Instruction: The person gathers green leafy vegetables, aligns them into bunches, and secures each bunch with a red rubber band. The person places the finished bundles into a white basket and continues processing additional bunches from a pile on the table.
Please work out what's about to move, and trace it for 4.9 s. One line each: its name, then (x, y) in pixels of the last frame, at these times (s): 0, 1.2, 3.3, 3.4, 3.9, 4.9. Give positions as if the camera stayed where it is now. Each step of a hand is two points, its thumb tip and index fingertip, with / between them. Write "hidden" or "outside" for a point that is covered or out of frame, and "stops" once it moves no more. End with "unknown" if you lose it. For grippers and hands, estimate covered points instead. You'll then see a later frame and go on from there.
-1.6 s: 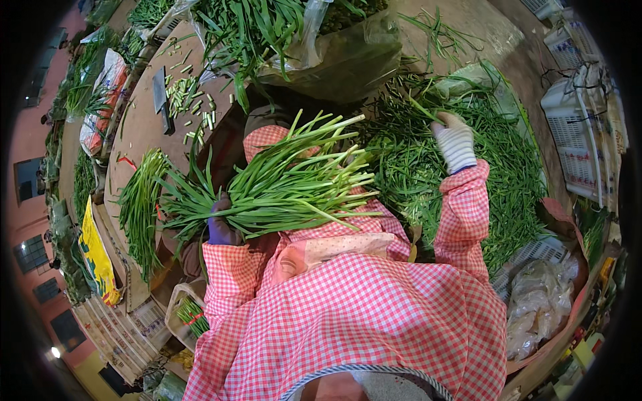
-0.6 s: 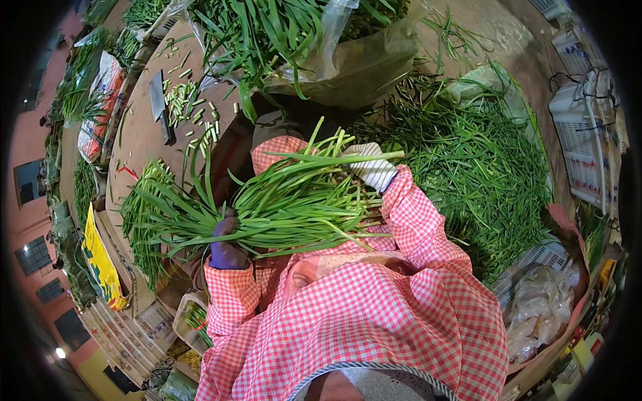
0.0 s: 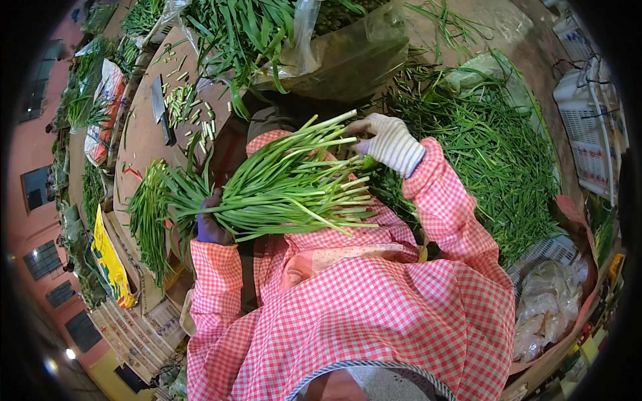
large bunch of garlic chives: (263, 194) (267, 197) (278, 195) (279, 196) (274, 196) (280, 198)
left hand: (214, 200)/(220, 191) (215, 198)/(218, 189) (228, 206)/(230, 198) (229, 206)/(231, 197) (226, 214)/(231, 204) (231, 204)/(243, 196)
right hand: (352, 143)/(353, 132) (350, 160)/(348, 154) (488, 166)/(493, 159) (505, 174)/(511, 166) (343, 173)/(359, 167) (418, 167)/(421, 174)

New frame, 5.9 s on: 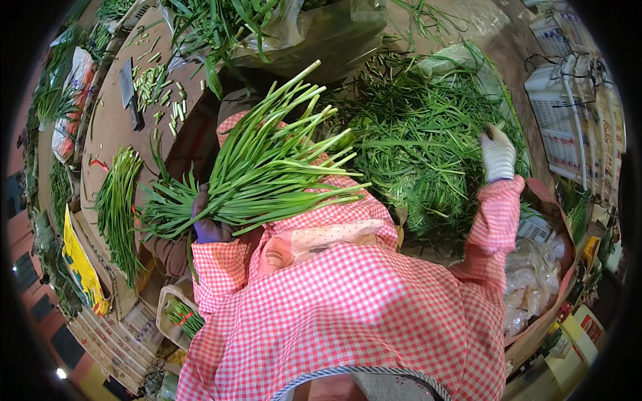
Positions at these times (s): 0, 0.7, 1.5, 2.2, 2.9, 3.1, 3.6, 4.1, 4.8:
large bunch of garlic chives: (253, 178) (247, 160) (252, 158) (254, 160) (250, 158) (250, 160) (251, 157) (248, 160) (207, 197)
left hand: (201, 192)/(207, 182) (195, 177)/(206, 166) (203, 178)/(213, 165) (208, 178)/(217, 166) (207, 181)/(210, 169) (207, 184)/(209, 173) (209, 184)/(210, 172) (196, 190)/(200, 175) (167, 242)/(162, 228)
right hand: (481, 134)/(487, 123) (379, 141)/(382, 140) (421, 177)/(425, 175) (391, 176)/(395, 180) (316, 173)/(321, 166) (380, 161)/(387, 161) (334, 84)/(322, 64) (375, 87)/(373, 77) (456, 147)/(462, 136)

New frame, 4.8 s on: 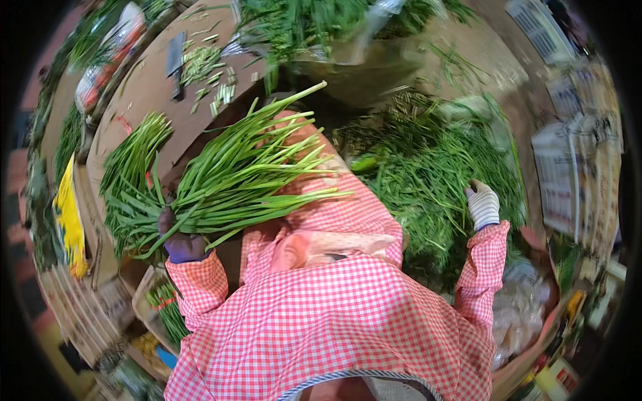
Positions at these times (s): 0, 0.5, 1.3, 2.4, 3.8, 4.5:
large bunch of garlic chives: (227, 183) (204, 217) (203, 226) (203, 229) (209, 221) (199, 228)
single long chive stalk: hidden hidden hidden (237, 213) (372, 131) hidden
left hand: (174, 217)/(172, 201) (168, 256)/(171, 244) (172, 263)/(172, 250) (170, 256)/(175, 239) (171, 259)/(172, 245) (166, 262)/(166, 253)
right hand: (466, 188)/(473, 180) (277, 159)/(274, 153) (264, 148)/(263, 146) (257, 222)/(255, 215) (433, 156)/(443, 164) (255, 186)/(253, 181)

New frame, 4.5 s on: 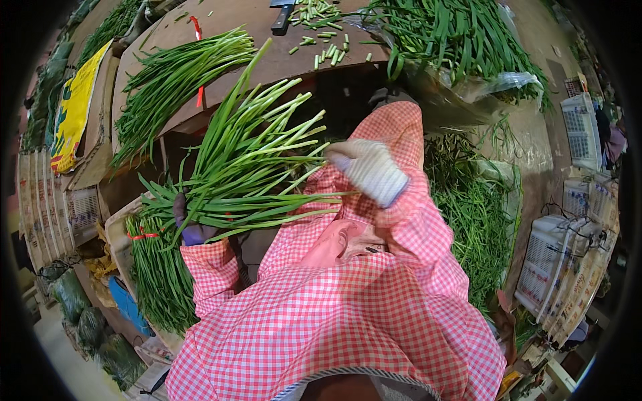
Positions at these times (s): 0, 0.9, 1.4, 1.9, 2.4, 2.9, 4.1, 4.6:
large bunch of garlic chives: (236, 172) (231, 175) (230, 179) (230, 185) (209, 194) stops
left hand: (180, 196)/(187, 185) (179, 202)/(186, 190) (177, 206)/(182, 194) (181, 211)/(186, 199) (153, 217)/(156, 208) (150, 215)/(154, 205) (153, 210)/(160, 200) (157, 215)/(163, 200)
right hand: (335, 156)/(330, 151) (388, 134)/(396, 138) (269, 129)/(279, 121) (320, 122)/(331, 120) (310, 133)/(313, 124) (293, 137)/(298, 124) (269, 189)/(271, 174) (266, 175)/(269, 167)

